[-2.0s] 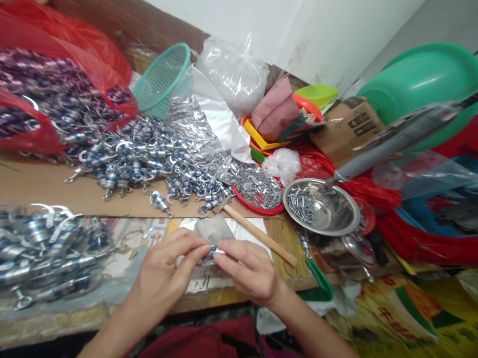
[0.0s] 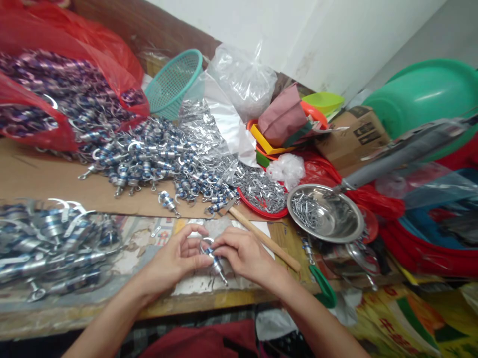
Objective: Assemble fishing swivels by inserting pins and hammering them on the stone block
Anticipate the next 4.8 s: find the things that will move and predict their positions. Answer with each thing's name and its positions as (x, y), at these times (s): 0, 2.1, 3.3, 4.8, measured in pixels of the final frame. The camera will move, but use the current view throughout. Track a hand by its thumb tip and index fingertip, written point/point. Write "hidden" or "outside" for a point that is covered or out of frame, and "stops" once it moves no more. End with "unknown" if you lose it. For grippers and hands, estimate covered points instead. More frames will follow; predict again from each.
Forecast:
wooden-handled hammer: (260, 235) (258, 229) (272, 237) (272, 237)
blue and silver swivel: (168, 202) (168, 202) (219, 250) (217, 264)
left hand: (214, 257)/(207, 235) (112, 202)/(113, 185) (223, 253)/(234, 245) (216, 259)/(207, 244)
right hand: (218, 249)/(211, 252) (259, 213)/(254, 209) (224, 247)/(217, 238) (186, 219)/(176, 219)

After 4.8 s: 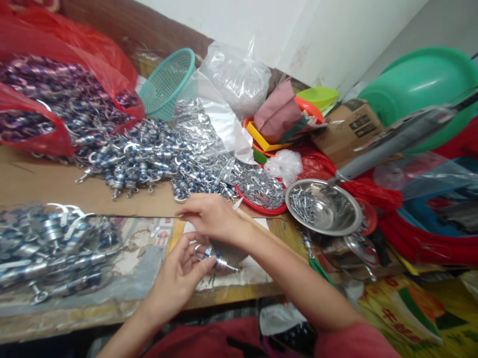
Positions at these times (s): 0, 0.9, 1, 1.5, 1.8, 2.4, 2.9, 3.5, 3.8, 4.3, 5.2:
wooden-handled hammer: (248, 218) (248, 218) (248, 218) (248, 218) (248, 218) (274, 251) (266, 258) (261, 233) stops
blue and silver swivel: (217, 262) (216, 260) (216, 259) (212, 255) (215, 259) (215, 259) (214, 260) (222, 253) (223, 253) (222, 249) (217, 251)
left hand: (215, 257)/(206, 243) (216, 256)/(207, 242) (217, 257)/(207, 241) (215, 256)/(206, 240) (215, 257)/(206, 239) (216, 257)/(205, 239) (216, 257)/(208, 236) (217, 252)/(221, 253) (216, 251)/(222, 252) (216, 250)/(220, 242) (211, 244)/(213, 248)
right hand: (184, 219)/(174, 218) (213, 222)/(209, 221) (227, 234)/(220, 237) (221, 265)/(209, 251) (256, 236)/(246, 223) (278, 273)/(266, 248) (260, 259)/(249, 237) (258, 183)/(257, 176) (261, 191)/(258, 190) (241, 216)/(237, 218) (225, 260)/(222, 247)

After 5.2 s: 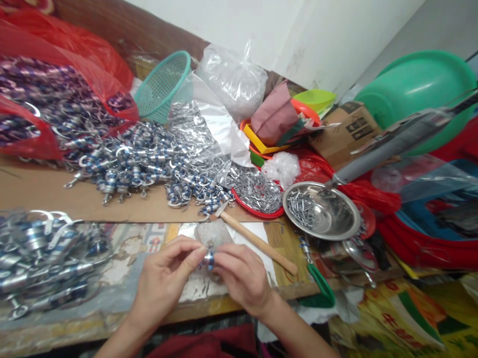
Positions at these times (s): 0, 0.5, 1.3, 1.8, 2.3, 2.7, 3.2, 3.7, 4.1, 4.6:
wooden-handled hammer: (255, 241) (255, 241) (255, 241) (255, 241) (256, 241) (267, 251) (262, 277) (261, 239) stops
blue and silver swivel: (209, 260) (209, 269) (206, 268) (205, 266) (206, 266) (204, 266) (205, 268) (210, 261) (213, 261) (210, 259)
left hand: (203, 252)/(205, 256) (204, 260)/(207, 267) (206, 260)/(203, 230) (205, 259)/(203, 224) (205, 259)/(203, 224) (204, 259)/(203, 222) (204, 259)/(200, 221) (204, 257)/(207, 260) (204, 260)/(211, 258) (206, 261)/(212, 248)
right hand: (217, 269)/(213, 256) (226, 270)/(211, 269) (268, 201)/(259, 196) (207, 257)/(203, 262) (237, 230)/(235, 215) (258, 252)/(249, 233) (259, 279)/(241, 259) (256, 199)/(249, 195) (258, 193)/(253, 189) (216, 254)/(215, 244)

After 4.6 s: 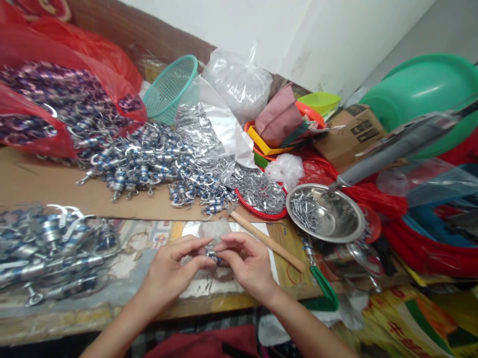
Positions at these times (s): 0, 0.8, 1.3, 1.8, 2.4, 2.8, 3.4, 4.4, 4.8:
wooden-handled hammer: (265, 239) (265, 239) (265, 239) (265, 239) (265, 239) (265, 239) (266, 243) (270, 292) (271, 282)
left hand: (210, 258)/(216, 246) (211, 254)/(215, 257) (212, 259)/(208, 229) (207, 256)/(205, 220) stops
right hand: (220, 251)/(219, 241) (230, 267)/(212, 262) (261, 203)/(254, 200) (245, 211)/(243, 214) (220, 253)/(207, 256) (209, 283)/(201, 271) (251, 227)/(246, 213) (267, 290)/(242, 262) (266, 286)/(245, 258)

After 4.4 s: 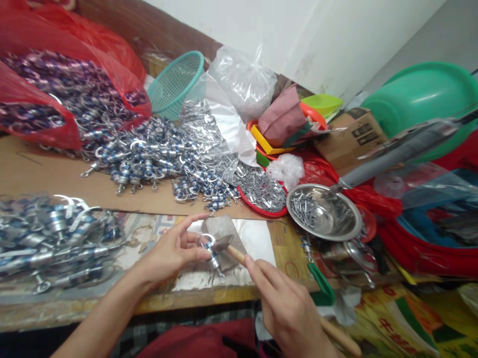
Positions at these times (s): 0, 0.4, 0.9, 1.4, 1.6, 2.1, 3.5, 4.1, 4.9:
wooden-handled hammer: (273, 284) (274, 275) (273, 247) (280, 256) stops
blue and silver swivel: (211, 256) (213, 256) (141, 227) hidden hidden hidden hidden hidden hidden
blue and silver swivel: (217, 205) (217, 205) (217, 205) (217, 205) (219, 204) (218, 220) (222, 249) (221, 259) (217, 260)
left hand: (214, 253)/(209, 218) (214, 253)/(208, 218) (150, 242)/(141, 202) unknown
right hand: (269, 283)/(247, 255) (269, 279)/(249, 252) (262, 238)/(257, 226) (215, 259)/(218, 234) (209, 273)/(219, 236) (266, 200)/(263, 201) (233, 265)/(222, 263) (231, 265)/(219, 259) (269, 202)/(261, 202)

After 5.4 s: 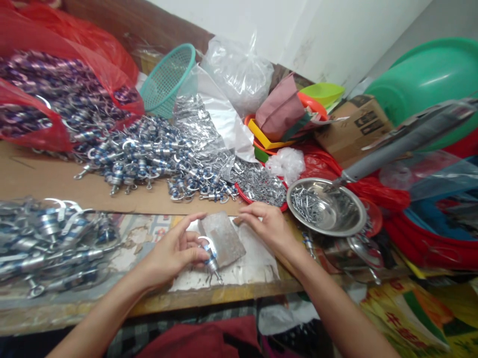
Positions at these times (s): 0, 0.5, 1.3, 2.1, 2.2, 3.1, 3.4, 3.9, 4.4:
wooden-handled hammer: (279, 255) (279, 255) (279, 255) (279, 255) (279, 255) (279, 255) (280, 253) (277, 276) (279, 253)
left hand: (213, 251)/(207, 217) (212, 252)/(208, 218) (212, 253)/(209, 223) (210, 255)/(208, 222) (210, 255)/(208, 222) (211, 254)/(209, 222) (211, 254)/(208, 223) (212, 253)/(209, 221) (211, 252)/(210, 231)
right hand: (244, 213)/(238, 213) (207, 248)/(200, 243) (207, 250)/(199, 248) (214, 248)/(212, 253) (212, 250)/(210, 255) (233, 229)/(224, 226) (258, 236)/(258, 233) (257, 269)/(239, 242) (256, 241)/(250, 223)

